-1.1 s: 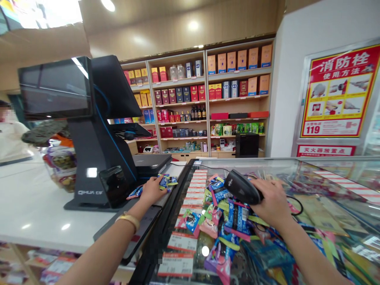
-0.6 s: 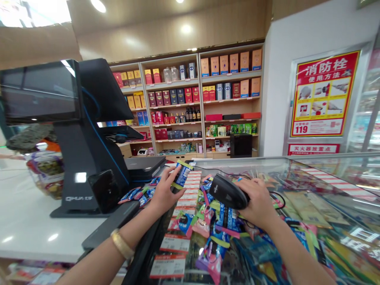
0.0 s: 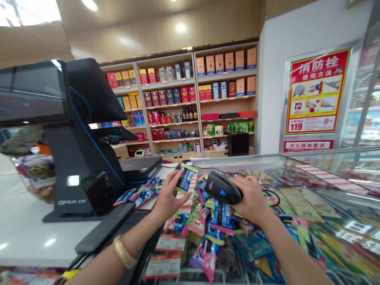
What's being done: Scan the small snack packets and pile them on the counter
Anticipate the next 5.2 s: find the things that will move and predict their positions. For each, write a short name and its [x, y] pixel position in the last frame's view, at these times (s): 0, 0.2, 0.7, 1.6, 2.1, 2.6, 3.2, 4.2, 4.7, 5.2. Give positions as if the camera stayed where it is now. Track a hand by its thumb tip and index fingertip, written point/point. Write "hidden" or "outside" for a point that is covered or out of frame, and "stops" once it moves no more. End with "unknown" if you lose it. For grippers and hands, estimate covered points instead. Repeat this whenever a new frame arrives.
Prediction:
black handheld barcode scanner: [222, 188] [230, 180] [238, 176] [233, 181] [233, 181] [228, 186] [220, 196] [241, 174] [234, 178] [233, 180]
blue snack packet with green ends: [186, 178] [190, 178] [219, 189] hidden hidden hidden hidden hidden hidden hidden
small blue snack packet: hidden hidden hidden [135, 191] [144, 188] [172, 184] [188, 183] [228, 190] [230, 205] [230, 205]
left hand: [189, 191]/[185, 169] [194, 190]/[189, 169] [224, 198]/[220, 178] [136, 194]/[132, 193] [145, 193]/[142, 182] [169, 191]/[174, 179] [184, 190]/[189, 178] [227, 199]/[228, 185] [165, 188]/[166, 178] unknown
right hand: [231, 195]/[226, 189] [237, 189]/[234, 180] [242, 185]/[241, 176] [240, 189]/[236, 178] [238, 189]/[235, 179] [235, 194]/[230, 183] [229, 203]/[221, 194] [244, 183]/[244, 176] [239, 186]/[239, 177] [239, 188]/[237, 179]

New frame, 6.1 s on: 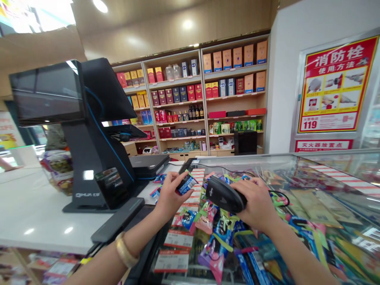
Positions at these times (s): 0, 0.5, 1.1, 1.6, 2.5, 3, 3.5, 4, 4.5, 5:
black handheld barcode scanner: [224, 195] [224, 196] [229, 190] [230, 190] [228, 191] [225, 193] [229, 189] stops
small blue and black snack packet: [186, 185] [189, 187] [199, 236] [200, 241] stops
blue snack packet with pink ends: hidden hidden hidden [162, 189] [170, 177] [187, 183] [196, 191] [227, 251] [225, 258] [225, 258]
left hand: [190, 188]/[189, 173] [194, 190]/[192, 174] [199, 236]/[204, 216] [161, 194]/[160, 182] [170, 179]/[165, 176] [189, 187]/[181, 182] [196, 196]/[191, 188] [218, 256]/[222, 236] [181, 197]/[183, 188] [164, 190]/[166, 176]
right hand: [235, 202]/[229, 193] [233, 203]/[228, 194] [239, 197]/[233, 189] [238, 196]/[233, 188] [238, 198]/[232, 189] [235, 201]/[229, 192] [239, 197]/[233, 188] stops

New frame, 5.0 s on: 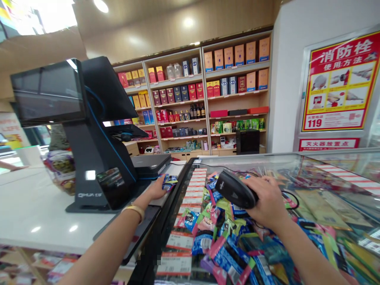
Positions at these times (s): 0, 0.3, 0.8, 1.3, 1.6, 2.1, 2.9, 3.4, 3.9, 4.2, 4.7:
black handheld barcode scanner: [235, 190] [235, 190] [232, 192] [228, 198] [228, 198] [234, 192] [237, 192] [236, 197] [232, 196] [233, 194] [230, 198]
blue snack packet with pink ends: [167, 185] [168, 188] [167, 185] [184, 183] [187, 186] [200, 202] [202, 226] stops
blue snack packet with green ends: hidden hidden hidden hidden hidden [172, 180] [171, 180] [173, 179] [170, 186] [172, 181] [189, 184]
left hand: [165, 191]/[167, 176] [164, 195]/[168, 180] [167, 192]/[168, 179] [186, 189]/[176, 186] [190, 192]/[178, 190] [202, 207]/[191, 199] [173, 181]/[173, 179] [176, 181]/[171, 178] [167, 193]/[169, 181] [168, 183]/[169, 168] [187, 191]/[185, 182]
right hand: [244, 196]/[239, 187] [244, 196]/[238, 188] [242, 198]/[236, 189] [237, 205]/[231, 196] [238, 206]/[230, 196] [243, 198]/[237, 190] [245, 198]/[239, 188] [243, 200]/[238, 190] [242, 202]/[234, 191] [242, 199]/[235, 189] [239, 205]/[233, 196]

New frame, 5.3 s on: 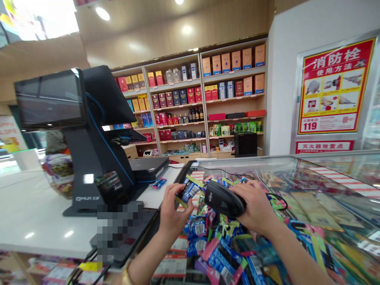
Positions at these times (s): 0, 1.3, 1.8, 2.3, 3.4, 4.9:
black handheld barcode scanner: [224, 199] [232, 197] [232, 192] [224, 201] [231, 188] [253, 204]
blue snack packet with green ends: [190, 191] [210, 230] [210, 230] [210, 230] hidden hidden
blue snack packet with pink ends: [159, 184] [162, 183] [182, 173] [194, 186] [211, 196] hidden
left hand: [187, 198]/[185, 188] [161, 188]/[160, 185] [183, 178]/[178, 170] [192, 197]/[191, 186] [215, 224]/[214, 203] [233, 250]/[229, 202]
right hand: [233, 206]/[226, 197] [242, 202]/[233, 190] [240, 197]/[234, 188] [232, 207]/[227, 200] [237, 195]/[235, 187] [260, 208]/[254, 196]

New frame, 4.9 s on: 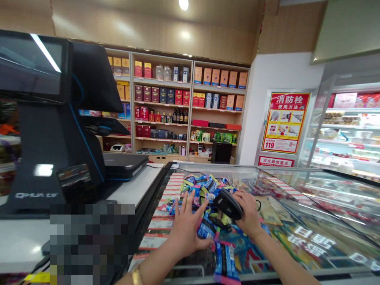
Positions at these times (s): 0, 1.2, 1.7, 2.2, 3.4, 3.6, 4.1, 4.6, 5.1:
black handheld barcode scanner: [228, 204] [218, 191] [210, 200] [206, 203] [207, 204] [208, 202] [208, 202] [207, 202] [205, 203]
blue snack packet with pink ends: hidden [176, 188] [176, 185] [175, 183] [136, 190] [122, 200] stops
blue snack packet with pink ends: hidden hidden hidden hidden hidden hidden [172, 201] [170, 195] [169, 186]
left hand: [208, 246]/[209, 203] [177, 180]/[183, 184] [180, 185]/[178, 180] [184, 188]/[178, 181] [145, 186]/[142, 186] [137, 187]/[136, 186] [170, 211]/[172, 196] [170, 200]/[169, 193] [165, 184]/[171, 186]
right hand: [233, 207]/[229, 197] [221, 196]/[220, 189] [217, 203]/[213, 195] [214, 207]/[209, 198] [213, 210]/[209, 199] [215, 208]/[210, 198] [214, 207]/[210, 198] [214, 207]/[210, 198] [213, 208]/[208, 200]

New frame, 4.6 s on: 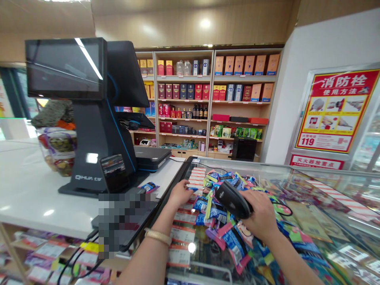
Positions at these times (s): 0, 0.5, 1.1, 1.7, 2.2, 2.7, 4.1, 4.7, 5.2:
blue snack packet with pink ends: [192, 188] [192, 179] [202, 183] [190, 178] [162, 182] [164, 184] [164, 184] [164, 184] hidden
blue snack packet with pink ends: hidden hidden hidden hidden hidden hidden [201, 177] [190, 174] [157, 190]
left hand: [192, 193]/[191, 186] [187, 176]/[193, 179] [201, 178]/[204, 180] [191, 176]/[190, 176] [169, 182]/[168, 177] [179, 179]/[180, 175] [200, 179]/[194, 180] [189, 176]/[188, 174] [165, 180]/[165, 176]
right hand: [241, 207]/[236, 196] [240, 208]/[234, 198] [236, 210]/[230, 201] [238, 210]/[231, 201] [239, 211]/[232, 201] [240, 207]/[235, 196] stops

